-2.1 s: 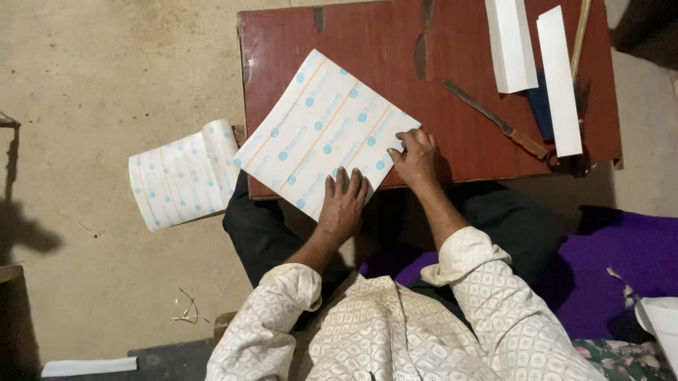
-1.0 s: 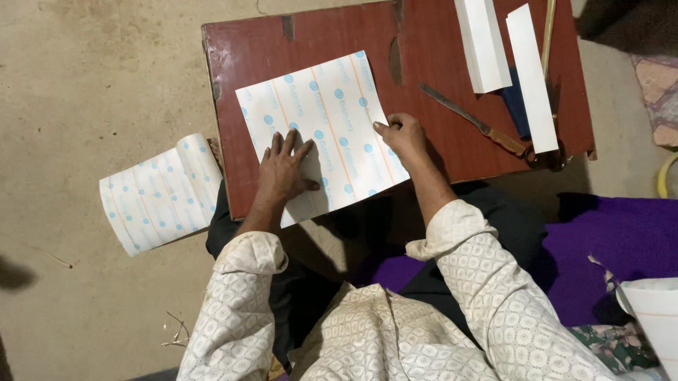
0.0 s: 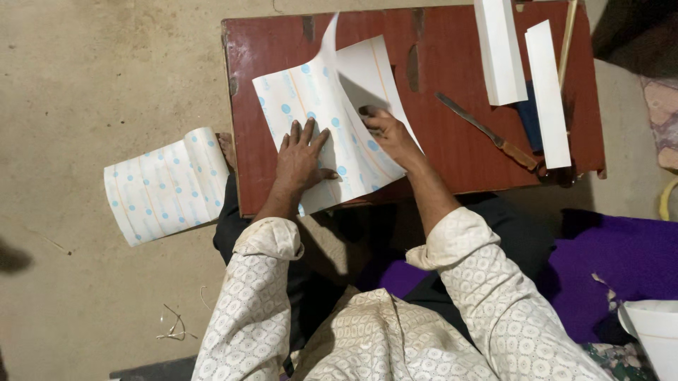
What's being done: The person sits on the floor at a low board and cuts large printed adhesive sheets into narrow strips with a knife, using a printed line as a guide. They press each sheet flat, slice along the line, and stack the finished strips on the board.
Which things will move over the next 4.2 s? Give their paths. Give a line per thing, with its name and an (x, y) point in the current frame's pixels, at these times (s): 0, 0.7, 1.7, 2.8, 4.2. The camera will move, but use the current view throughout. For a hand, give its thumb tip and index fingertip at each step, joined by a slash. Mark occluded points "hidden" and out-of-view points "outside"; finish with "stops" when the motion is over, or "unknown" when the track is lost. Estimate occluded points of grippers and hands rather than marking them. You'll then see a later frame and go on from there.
folded white sheet with blue logos and orange lines: (337, 125) (354, 115) (351, 123) stops
left hand: (333, 180)/(325, 133) (306, 148)/(307, 124) (302, 160)/(296, 89) (298, 158)/(290, 82) (299, 162)/(292, 88)
right hand: (358, 130)/(354, 120) (325, 126)/(334, 96) (322, 81)/(327, 57) (322, 85)/(328, 61) (325, 89)/(333, 67)

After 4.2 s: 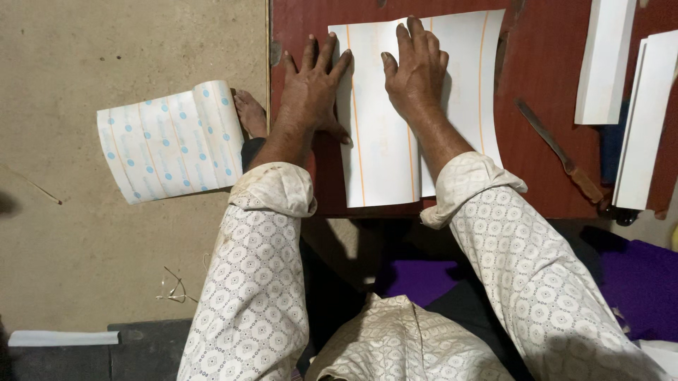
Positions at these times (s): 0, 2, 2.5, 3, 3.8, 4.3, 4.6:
folded white sheet with blue logos and orange lines: (411, 111) hidden (415, 141) (385, 111) (376, 97) stops
knife with wooden handle: (561, 155) (561, 155) (561, 155) (561, 155) (513, 149) (458, 159) (465, 152)

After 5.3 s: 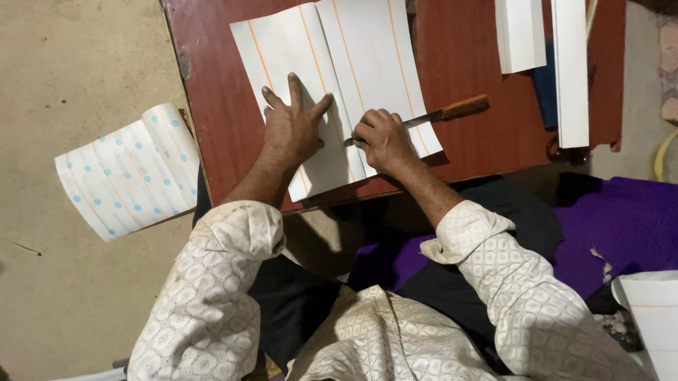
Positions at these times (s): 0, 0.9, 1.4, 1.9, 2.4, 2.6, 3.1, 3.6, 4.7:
folded white sheet with blue logos and orange lines: (337, 93) (339, 94) (340, 104) (334, 103) (313, 103) (325, 109) (327, 114) (335, 115) (308, 108)
knife with wooden handle: (421, 120) (393, 6) (411, 92) (430, 155) (476, 114) (479, 97) (475, 122) stops
left hand: (319, 148)/(328, 93) (320, 141)/(319, 94) (317, 146)/(314, 92) (308, 143)/(309, 93) (321, 210)/(318, 167) (316, 210)/(321, 195) (223, 76)/(219, 73) (314, 156)/(297, 108) (293, 141)/(270, 77)
right hand: (356, 142)/(358, 138) outside (343, 112)/(344, 112) (377, 194)/(365, 187) (416, 113)/(416, 110) (426, 84)/(429, 75) (459, 133)/(426, 111) (390, 108)/(398, 89) (319, 128)/(324, 89)

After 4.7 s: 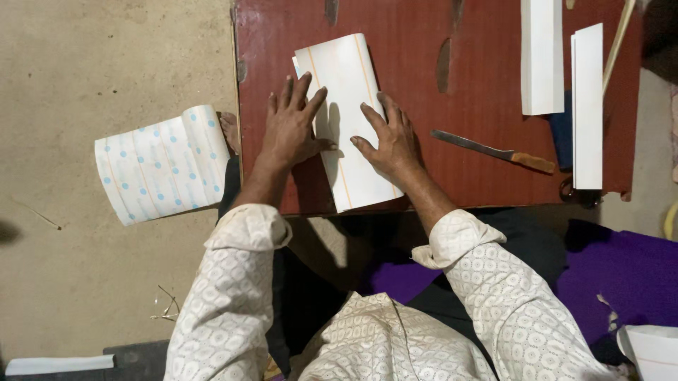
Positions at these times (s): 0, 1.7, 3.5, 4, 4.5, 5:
folded white sheet with blue logos and orange lines: (347, 122) (361, 131) hidden (360, 145) (350, 137) (348, 130)
left hand: (327, 150)/(318, 90) (333, 157)/(317, 74) unknown

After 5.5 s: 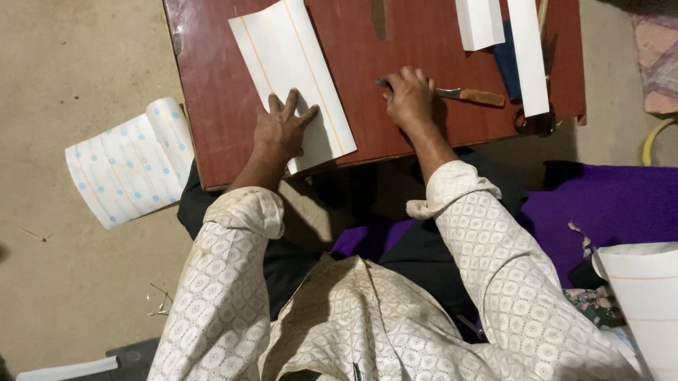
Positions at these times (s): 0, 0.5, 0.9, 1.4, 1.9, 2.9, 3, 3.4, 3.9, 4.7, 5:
knife with wooden handle: (443, 92) (445, 101) (417, 123) (411, 103) (370, 0) (388, 45) (392, 58) (422, 121) (412, 113) stops
left hand: (298, 157)/(317, 108) (300, 157)/(318, 107) (304, 136)/(327, 113) (307, 140)/(331, 121) (312, 149)/(336, 124) (306, 134)/(324, 113) (306, 135)/(326, 113) (300, 136)/(324, 111) (300, 108)/(310, 95) (298, 121)/(271, 55) (276, 120)/(270, 95)
right hand: (386, 94)/(384, 80) (384, 93)/(387, 80) (355, 126)/(354, 120) (355, 126)/(351, 122) (309, 29)/(310, 24) (327, 74)/(328, 76) (336, 93)/(337, 96) (373, 162)/(368, 161) (343, 139)/(343, 127) (333, 139)/(332, 122) (400, 116)/(397, 96)

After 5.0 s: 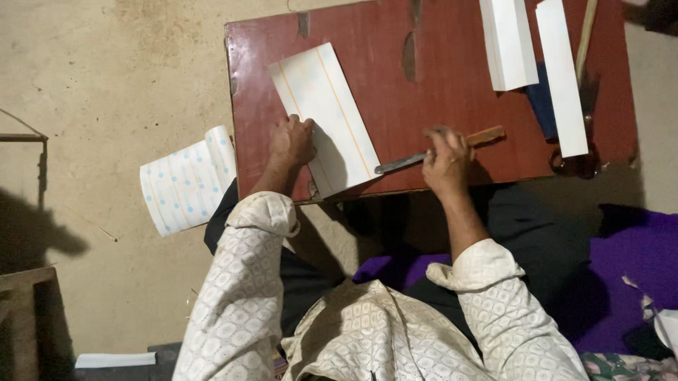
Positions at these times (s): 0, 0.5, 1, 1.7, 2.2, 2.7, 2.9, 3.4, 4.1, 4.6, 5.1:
folded white sheet with blue logos and orange lines: (324, 121) (315, 123) (300, 143) (335, 149) (349, 147) (353, 117) (354, 117) (354, 117) (368, 118) stops
knife with wooden handle: (443, 150) (441, 151) (439, 145) (462, 187) (471, 172) (473, 156) (474, 159) (426, 161) (436, 162) (386, 164) (387, 163)
left hand: (313, 151)/(309, 129) (340, 136)/(359, 123) (316, 155)/(312, 139) (356, 123)/(340, 121) (384, 185)/(391, 143) (385, 143)/(396, 118) (386, 141)/(399, 117) (391, 138)/(401, 115) (366, 149)/(376, 126) (367, 149)/(378, 127) (344, 146)/(357, 126)
right hand: (430, 152)/(427, 133) (452, 163)/(459, 142) (449, 159)/(465, 154) (462, 191)/(477, 190) (477, 178)/(492, 175) (482, 162)/(499, 160) (482, 167)/(501, 164) (428, 167)/(444, 168) (449, 169)/(465, 166) (392, 171)/(405, 169) (393, 170)/(408, 168)

